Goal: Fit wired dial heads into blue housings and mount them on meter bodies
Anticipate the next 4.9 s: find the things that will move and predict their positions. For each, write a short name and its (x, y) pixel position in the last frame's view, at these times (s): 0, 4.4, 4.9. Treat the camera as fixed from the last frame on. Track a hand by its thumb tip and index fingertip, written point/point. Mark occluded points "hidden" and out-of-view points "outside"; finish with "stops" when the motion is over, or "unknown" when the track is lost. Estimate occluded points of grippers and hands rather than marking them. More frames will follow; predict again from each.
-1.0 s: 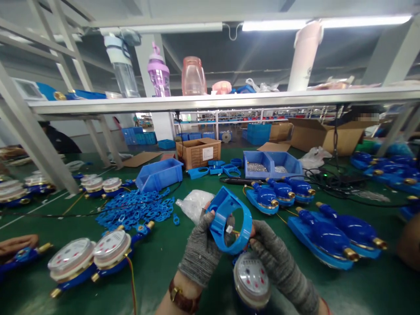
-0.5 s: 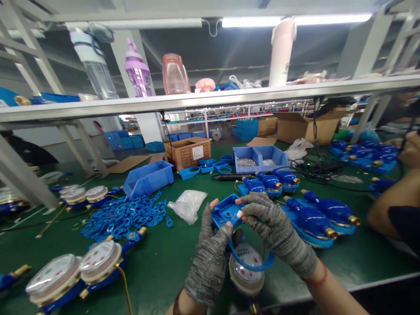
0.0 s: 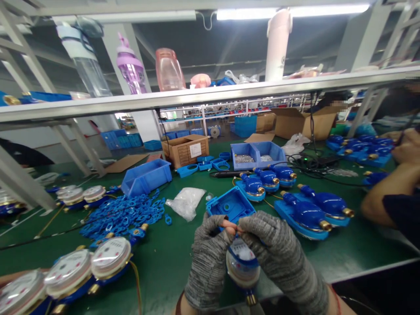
blue plastic housing: (233, 214) (237, 243) (233, 244)
blue water meter with white dial: (243, 262) (246, 264) (234, 265)
left hand: (237, 226)/(230, 226) (223, 225)/(213, 220) (216, 233)/(213, 225)
right hand: (246, 225)/(240, 228) (243, 216)/(237, 214) (250, 267)/(248, 245)

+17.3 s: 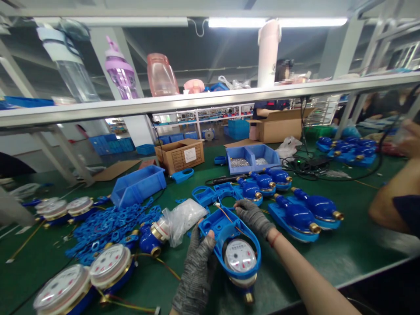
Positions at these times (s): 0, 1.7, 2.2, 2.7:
blue plastic housing: (226, 236) (232, 243) (231, 244) (246, 235)
blue water meter with white dial: (240, 260) (242, 259) (239, 260) (263, 240)
left hand: (212, 229)/(204, 215) (218, 230)/(211, 227) (214, 228)/(209, 226) (232, 244)/(215, 231)
right hand: (234, 206)/(233, 210) (233, 218)/(227, 215) (239, 222)/(232, 216) (253, 251)/(256, 223)

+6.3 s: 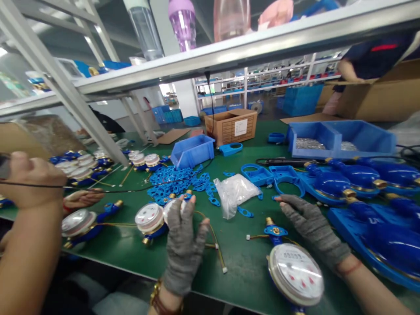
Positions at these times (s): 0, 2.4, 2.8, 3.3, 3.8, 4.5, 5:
blue water meter with white dial: (175, 213) (230, 248) stops
blue water meter with white dial: (150, 220) (193, 231) (188, 234) (183, 237) stops
clear plastic bag of white washers: (236, 192) hidden (230, 193) (224, 199) (228, 192) stops
small white washers: hidden hidden hidden (224, 189) (210, 205) (190, 208) (207, 221)
left hand: (206, 222)/(197, 202) (195, 232)/(197, 215) (183, 235)/(183, 217) (178, 234)/(178, 221) (208, 202)/(212, 199) (196, 205)/(192, 203) (212, 217)/(205, 213)

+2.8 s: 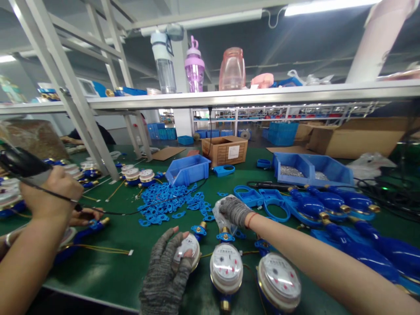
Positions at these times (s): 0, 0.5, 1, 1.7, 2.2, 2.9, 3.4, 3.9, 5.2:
small white washers: hidden (222, 206) (210, 220) (192, 222) (208, 236) (215, 245) (203, 237) (195, 247) hidden
left hand: (182, 252)/(183, 234) (180, 249)/(180, 236) (209, 218)/(212, 215) (199, 219)/(194, 218) (214, 232)/(206, 228) (220, 241)/(215, 243) (207, 234)/(200, 234) (199, 244)/(190, 245) (188, 253)/(185, 265)
right hand: (220, 215)/(222, 212) (215, 207)/(222, 208) (206, 221)/(212, 220) (231, 210)/(234, 215) (262, 241)/(265, 244) (254, 229)/(252, 231) (222, 230)/(224, 235) (224, 234)/(226, 237) (200, 229)/(198, 229)

